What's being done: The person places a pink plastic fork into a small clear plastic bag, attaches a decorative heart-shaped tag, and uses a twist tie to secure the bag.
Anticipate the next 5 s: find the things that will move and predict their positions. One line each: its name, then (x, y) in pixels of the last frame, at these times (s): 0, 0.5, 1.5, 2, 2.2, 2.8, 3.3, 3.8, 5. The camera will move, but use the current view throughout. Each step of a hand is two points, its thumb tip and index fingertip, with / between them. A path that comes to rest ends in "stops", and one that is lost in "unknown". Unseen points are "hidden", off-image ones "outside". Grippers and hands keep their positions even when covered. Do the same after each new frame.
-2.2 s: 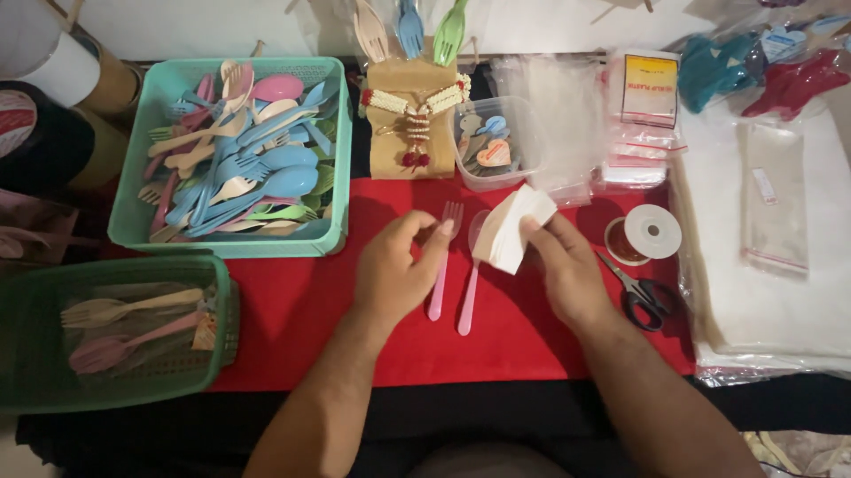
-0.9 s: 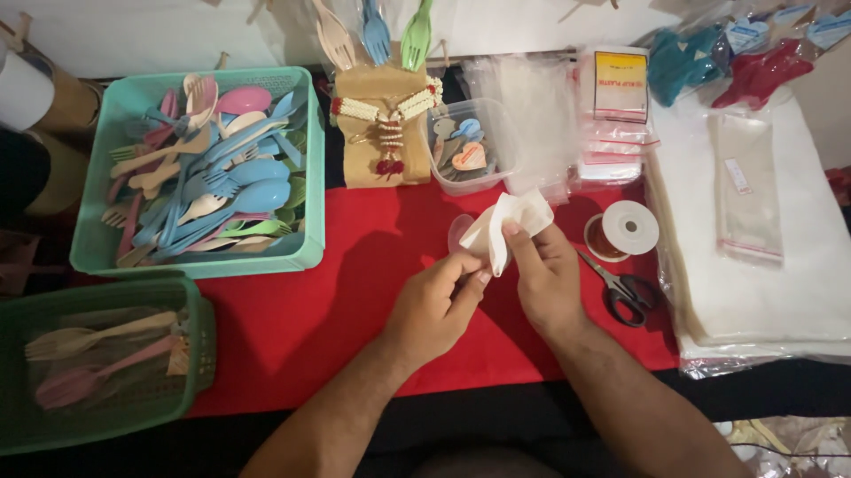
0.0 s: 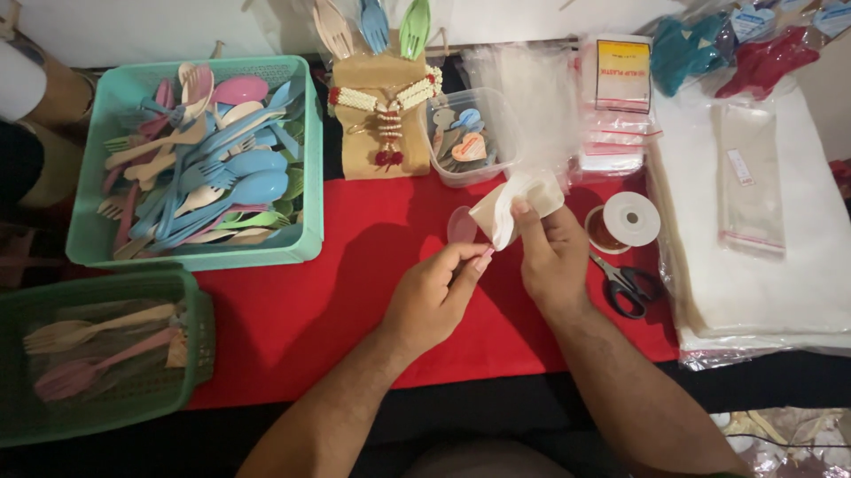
pink plastic fork: (488, 251) (483, 252) (417, 239) (403, 253) (397, 256) stops
pink plastic spoon: (461, 230) (461, 230) (461, 230) (461, 230) (461, 230) (440, 231) (478, 266) (480, 269) (497, 269)
folded white tissue: (513, 208) (514, 206) (554, 192) (556, 195) (553, 193) (530, 206) (494, 225) (493, 223) (513, 218)
left hand: (483, 264)/(484, 253) (479, 265)/(482, 250) (415, 250)/(398, 259) (414, 262)/(395, 275) (469, 276)/(432, 274) (446, 245)/(438, 253) (486, 277)/(470, 275) (483, 278)/(474, 273) (496, 283)/(486, 278)
right hand: (523, 207)/(513, 200) (524, 208)/(516, 198) (563, 192)/(553, 175) (570, 193)/(559, 174) (565, 192)/(555, 174) (540, 208)/(530, 192) (501, 223)/(482, 225) (503, 217)/(483, 227) (525, 210)/(502, 220)

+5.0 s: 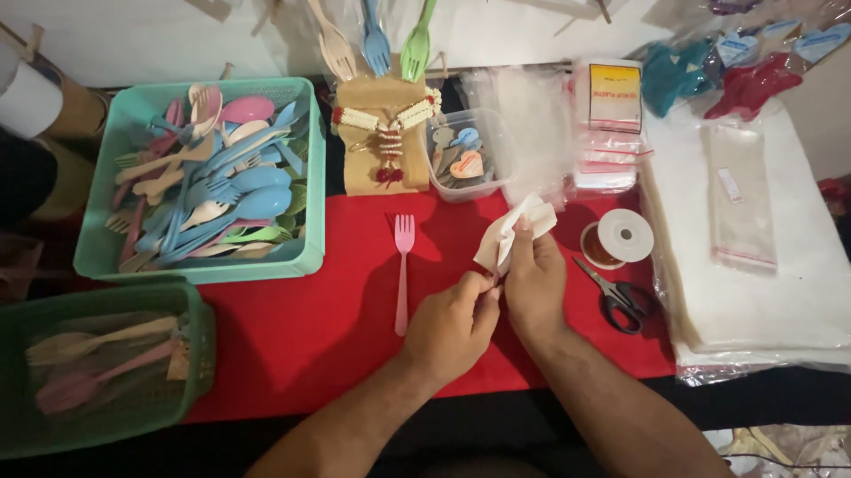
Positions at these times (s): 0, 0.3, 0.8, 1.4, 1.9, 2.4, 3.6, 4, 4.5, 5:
pink plastic spoon: (497, 281) (497, 281) (481, 286) (490, 281) (490, 284) (460, 260) (448, 282) stops
folded white tissue: (513, 232) (517, 232) (495, 242) (511, 230) (540, 210) (569, 210) (501, 234) (415, 230) (356, 218) (359, 227)
left hand: (496, 296)/(486, 291) (499, 300)/(488, 295) (484, 291)/(475, 288) (490, 299)/(479, 292) (489, 299)/(476, 298) (460, 270)/(448, 276) (456, 263)/(434, 258) (411, 245)/(402, 228) (364, 247)/(338, 215) (413, 265)/(392, 274)
right hand: (525, 225)/(502, 234) (528, 223)/(502, 236) (493, 239)/(483, 238) (519, 221)/(508, 224) (544, 201)/(538, 198) (586, 200)/(574, 189) (524, 230)/(510, 215) (483, 246)/(474, 244) (486, 241)/(486, 246) (484, 253)/(498, 270)

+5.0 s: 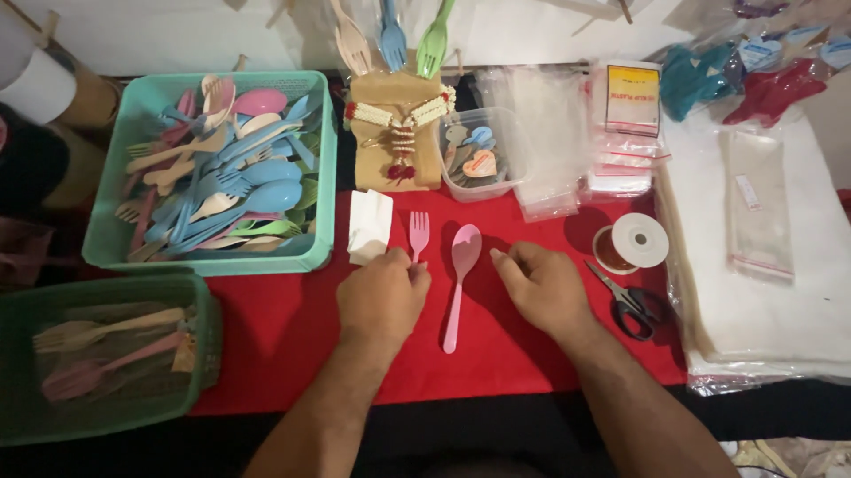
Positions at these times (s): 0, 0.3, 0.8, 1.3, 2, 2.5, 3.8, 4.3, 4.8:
pink plastic fork: (416, 258) (452, 278) (464, 283) (473, 279) (482, 274) (472, 278) (513, 223) (484, 247) (468, 257)
pink plastic spoon: (459, 284) (459, 284) (459, 284) (476, 279) (486, 273) (476, 276) (513, 221) (484, 245) (471, 256)
small clear plastic bag: hidden hidden hidden (558, 160) (556, 163) (492, 241) (412, 277) (443, 300) (443, 300)
left hand: (423, 265)/(402, 274) (460, 280)/(442, 281) (490, 294)/(451, 297) (502, 312)/(470, 318) (514, 324)/(494, 312) (424, 233)/(465, 242) (418, 232)/(416, 231) (476, 300)/(437, 210) (459, 265)/(456, 230)
right hand: (496, 255)/(510, 273) (503, 250)/(520, 272) (522, 234)/(534, 254) (593, 189)/(581, 206) (588, 195)/(573, 211) (520, 283)/(511, 287) (530, 248)/(527, 235) (515, 253)/(506, 240) (503, 271)/(493, 248)

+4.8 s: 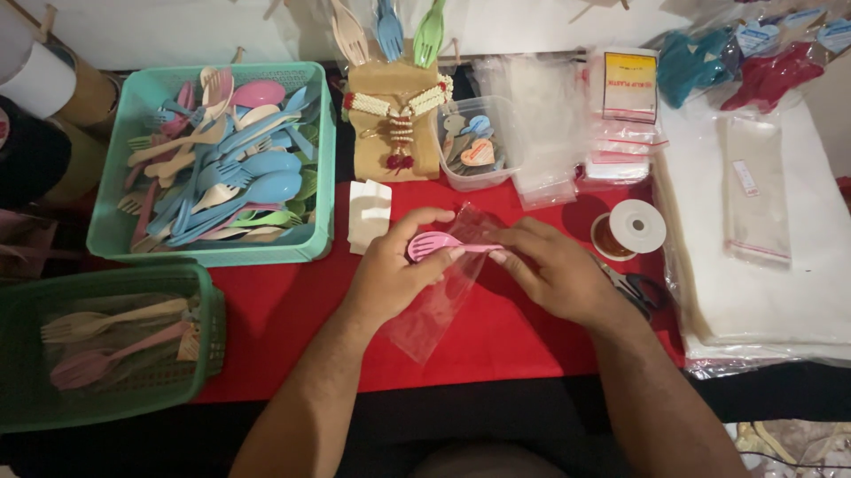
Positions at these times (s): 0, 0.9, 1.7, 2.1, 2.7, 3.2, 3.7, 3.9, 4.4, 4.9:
pink plastic fork: (465, 247) (480, 227) (555, 200) (563, 195) (558, 202) (547, 215) (520, 235) (514, 245) (494, 285) (491, 285)
pink plastic spoon: (468, 246) (483, 224) (555, 197) (563, 192) (558, 199) (547, 212) (520, 232) (514, 243) (493, 284) (490, 284)
small clear plastic bag: (440, 289) (440, 289) (445, 286) (449, 288) (449, 268) (445, 274) (451, 304) (456, 318) (472, 325) (474, 324)
left hand: (456, 254)/(452, 220) (457, 241)/(449, 229) (464, 252)/(437, 220) (455, 243)/(450, 239) (446, 238)/(447, 234) (454, 248)/(452, 238) (462, 253)/(466, 247) (481, 281)/(481, 265) (490, 276)/(498, 270) (495, 276)/(499, 272)
right hand: (500, 260)/(490, 237) (521, 222)/(532, 194) (596, 195)/(633, 173) (604, 188)/(639, 174) (602, 193)/(633, 173) (590, 194)/(609, 174) (553, 211)/(571, 182) (546, 216)/(555, 185) (525, 230)/(509, 213) (539, 220)/(514, 210)

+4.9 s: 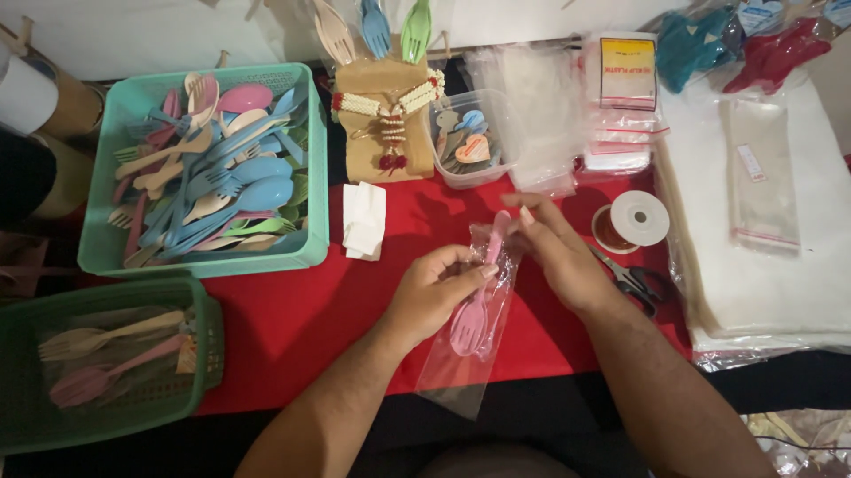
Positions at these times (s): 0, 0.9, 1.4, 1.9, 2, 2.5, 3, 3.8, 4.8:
pink plastic fork: (484, 281) (464, 319) (460, 327) (457, 322) (456, 317) (457, 319) (465, 310) (479, 296) (502, 288)
pink plastic spoon: (483, 280) (462, 317) (458, 325) (456, 320) (455, 316) (457, 318) (465, 310) (479, 296) (502, 288)
small clear plastic bag: (468, 321) (463, 318) (463, 320) (463, 308) (459, 301) (458, 300) (454, 299) (454, 289) (454, 286)
left hand: (487, 272)/(491, 267) (473, 262)/(488, 252) (476, 269)/(485, 264) (465, 261)/(474, 252) (462, 252)/(470, 247) (460, 253)/(458, 250) (448, 247)/(433, 220) (457, 243)/(451, 226) (453, 244)/(448, 229)
right hand: (529, 213)/(504, 204) (525, 228)/(489, 238) (498, 254)/(478, 254) (493, 255)/(480, 241) (485, 259)/(476, 237) (465, 283)/(460, 241) (461, 273)/(459, 251) (666, 299)/(668, 279) (652, 313)/(671, 290)

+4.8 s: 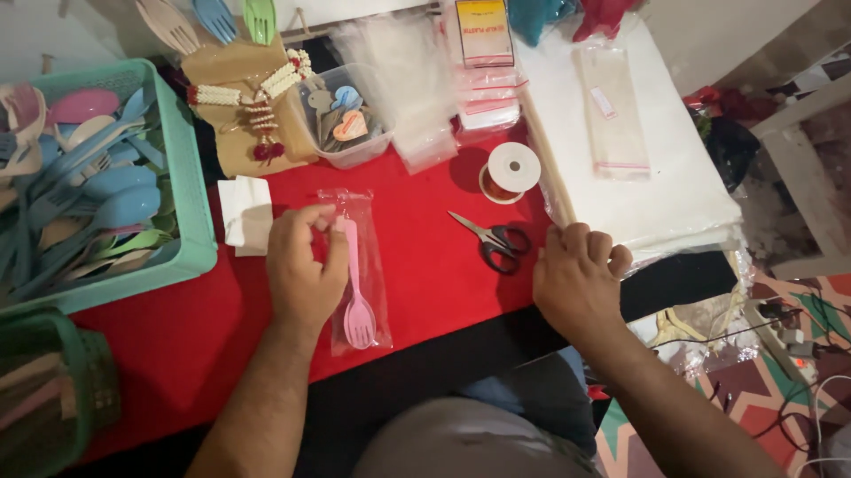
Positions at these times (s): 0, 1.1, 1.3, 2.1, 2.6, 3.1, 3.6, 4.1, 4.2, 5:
black-handled scissors: (492, 242) (492, 242) (492, 242) (492, 242) (492, 242) (492, 242) (419, 259) (449, 280) (438, 272) (378, 266)
white spool of twist tie: (509, 173) (509, 173) (509, 173) (503, 171) (511, 171) (490, 178) (478, 190) stops
left hand: (339, 226)/(330, 212) (532, 247)/(527, 244) (533, 246)/(529, 239) (500, 222)/(495, 219) (470, 212)/(459, 206) (394, 238)/(383, 227) (367, 234)/(361, 227) (362, 229)/(355, 222) (361, 229)/(354, 222) (349, 221)/(340, 212)
right hand: (542, 258)/(555, 233) (576, 248)/(567, 218) (574, 249)/(567, 220) (538, 243)/(538, 216) (504, 218)/(495, 194) (437, 225)/(432, 215) (453, 258)/(455, 240) (479, 293)/(470, 267) (471, 292)/(460, 267) (410, 268)/(405, 267)

